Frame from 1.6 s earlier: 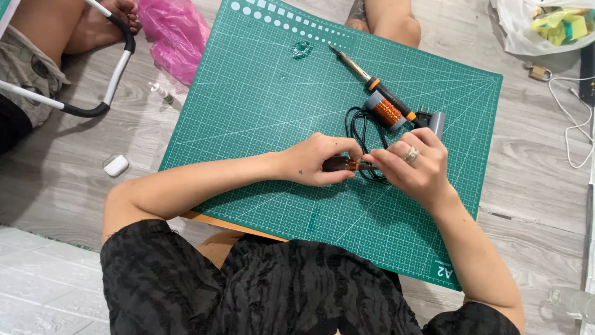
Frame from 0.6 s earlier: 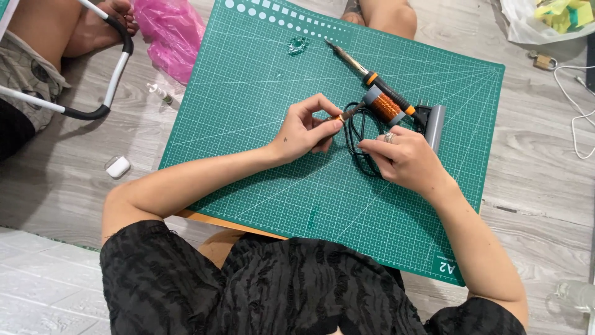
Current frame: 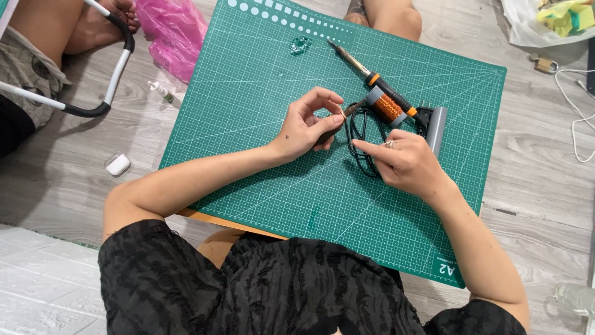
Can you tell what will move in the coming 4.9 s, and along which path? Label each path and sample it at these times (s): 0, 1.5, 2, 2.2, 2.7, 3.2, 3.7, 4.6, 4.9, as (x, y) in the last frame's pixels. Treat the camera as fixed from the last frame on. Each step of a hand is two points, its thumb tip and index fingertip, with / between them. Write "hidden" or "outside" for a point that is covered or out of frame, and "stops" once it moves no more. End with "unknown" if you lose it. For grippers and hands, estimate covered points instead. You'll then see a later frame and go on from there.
brown motor armature with copper windings: (331, 128) (337, 169) (334, 138) (331, 132) (332, 135) (335, 157) (340, 169) (339, 167) (336, 157)
left hand: (337, 114)/(341, 102) (349, 182)/(351, 172) (346, 137)/(347, 135) (344, 129)/(347, 127) (345, 137)/(344, 125) (350, 164)/(346, 154) (352, 179)/(350, 161) (354, 176)/(353, 167) (354, 163)/(352, 161)
right hand: (381, 145)/(355, 143) (365, 145)/(365, 143) (369, 140)/(369, 141) (365, 140)/(361, 145) (369, 141)/(353, 147) (367, 148)/(356, 158) (362, 147)/(365, 147) (362, 160)/(373, 160) (368, 159)/(374, 161)

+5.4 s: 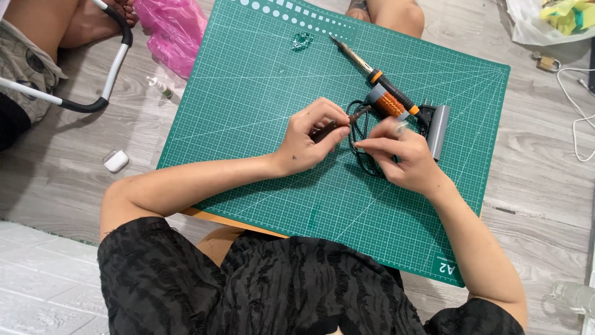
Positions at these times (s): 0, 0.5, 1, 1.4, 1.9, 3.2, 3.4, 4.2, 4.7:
brown motor armature with copper windings: (329, 131) (337, 167) (341, 169) (341, 167) (340, 169) (335, 133) (335, 138) (343, 138) (343, 137)
left hand: (346, 124)/(348, 122) (353, 175)/(359, 170) (351, 182)/(355, 161) (352, 184)/(354, 164) (355, 185)/(352, 169) (352, 147)/(345, 112) (350, 147)/(345, 124) (352, 135)/(358, 134) (354, 138)/(352, 137)
right hand: (368, 143)/(361, 147) (368, 148)/(355, 153) (360, 150)/(365, 151) (358, 153)/(369, 154) (359, 163)/(371, 161) (364, 139)/(359, 143) (364, 142)/(361, 136) (372, 140)/(363, 131) (372, 138)/(361, 130)

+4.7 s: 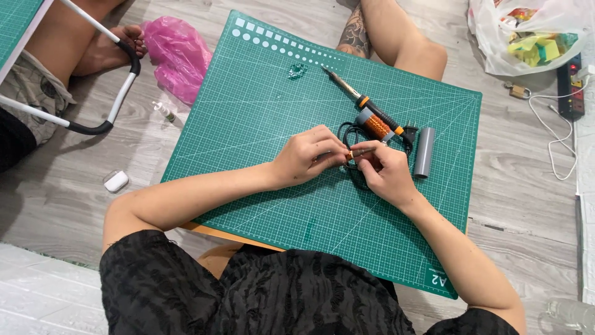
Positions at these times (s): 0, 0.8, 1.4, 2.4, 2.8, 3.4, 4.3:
brown motor armature with copper windings: (335, 155) (334, 157) (334, 163) (314, 132) (313, 128) stops
left hand: (345, 156)/(343, 155) (341, 160)/(346, 151) (346, 169)/(343, 162) (316, 113)/(327, 125) (314, 107)/(325, 120) (309, 104)/(321, 115) (307, 103)/(319, 114)
right hand: (362, 157)/(352, 149) (352, 160)/(353, 155) (348, 164)/(349, 160) (330, 191)/(326, 191) (331, 180)/(328, 182) (330, 203)/(330, 203) (371, 187)/(366, 188)

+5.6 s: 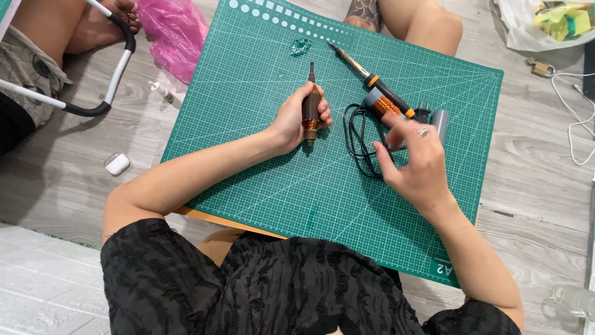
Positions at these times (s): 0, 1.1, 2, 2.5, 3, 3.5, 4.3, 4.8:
right hand: (379, 139)/(382, 118) (333, 165)/(326, 138) (350, 151)/(326, 139) (332, 174)/(313, 173) (351, 170)/(340, 172) (370, 152)/(354, 148) (333, 158)/(324, 142) (333, 154)/(321, 155)

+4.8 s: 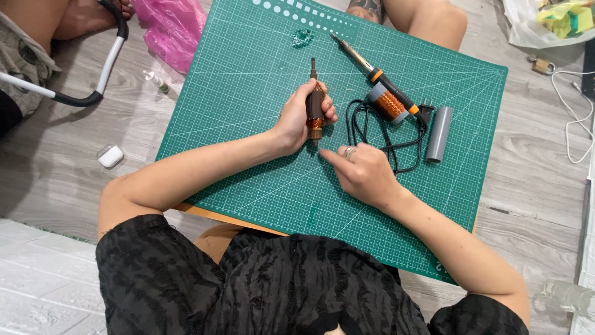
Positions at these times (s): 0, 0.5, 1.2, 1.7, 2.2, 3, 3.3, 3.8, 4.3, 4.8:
brown motor armature with copper windings: (315, 103) (315, 104) (312, 99) (311, 99) (311, 99) (336, 134) (335, 134) (336, 138) (336, 153) (338, 162)
left hand: (310, 77)/(324, 91) (312, 77)/(324, 90) (305, 74)/(319, 85) (307, 75)/(319, 86) (308, 75)/(319, 86) (346, 126)/(347, 142) (344, 124)/(345, 139) (346, 129)/(345, 146) (342, 141)/(349, 150) (346, 159)/(349, 144)
right hand: (337, 151)/(324, 151) (373, 176)/(364, 176) (349, 180)/(340, 191) (393, 163)/(398, 171) (391, 165)/(404, 173) (362, 144)/(358, 146) (354, 149)/(350, 148) (356, 148)/(349, 151) (361, 151)/(356, 154) (362, 147)/(362, 145)

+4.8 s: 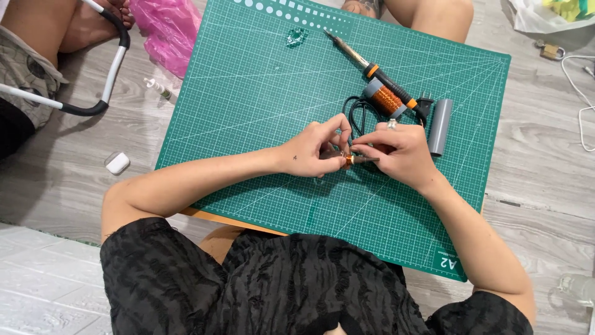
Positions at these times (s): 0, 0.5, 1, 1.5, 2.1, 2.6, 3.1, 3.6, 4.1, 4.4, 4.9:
brown motor armature with copper windings: (334, 160) (334, 160) (336, 161) (335, 147) (332, 137) (331, 137) (331, 136) (332, 137) (335, 142) (337, 155) (337, 157)
left hand: (341, 157)/(344, 142) (341, 159)/(343, 145) (344, 166)/(354, 153) (344, 145)/(350, 145) (345, 140)/(342, 121) (346, 140)/(343, 125) (345, 141)/(342, 125) (345, 144)/(344, 124) (346, 149)/(346, 131) (350, 164)/(352, 145) (349, 165)/(352, 150)
right hand: (358, 144)/(357, 143) (359, 143)/(360, 144) (361, 140)/(364, 145) (363, 144)/(362, 148) (372, 137)/(353, 138) (372, 138)/(351, 139) (373, 135)/(352, 137) (373, 134)/(356, 139) (370, 139)/(358, 142) (370, 149)/(357, 150) (365, 143)/(360, 140)

